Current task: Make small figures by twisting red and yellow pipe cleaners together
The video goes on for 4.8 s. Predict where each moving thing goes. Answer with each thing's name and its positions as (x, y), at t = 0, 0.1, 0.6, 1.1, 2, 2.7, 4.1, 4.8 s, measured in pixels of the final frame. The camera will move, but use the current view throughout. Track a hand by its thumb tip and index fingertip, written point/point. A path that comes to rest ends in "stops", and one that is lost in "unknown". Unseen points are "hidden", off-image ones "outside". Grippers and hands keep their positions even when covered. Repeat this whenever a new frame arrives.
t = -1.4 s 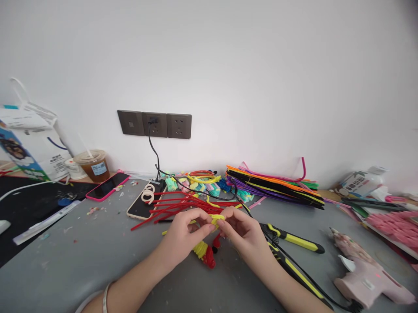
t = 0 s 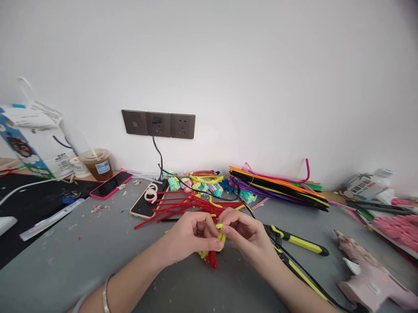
short folded yellow pipe cleaner: (221, 232) (222, 232) (223, 228) (216, 217) (215, 220) (216, 223) (215, 222) (220, 231)
left hand: (227, 245)/(214, 240) (228, 245)/(214, 239) (230, 244)/(222, 225) (213, 215)/(211, 211) (220, 220)/(212, 232) (225, 227)/(218, 239) (225, 227)/(218, 234) (222, 225)/(213, 232)
right hand: (223, 225)/(224, 232) (223, 224)/(224, 230) (225, 218)/(229, 224) (221, 221)/(222, 224) (225, 219)/(221, 225) (222, 226)/(225, 228) (227, 228)/(223, 226) (226, 231)/(220, 230)

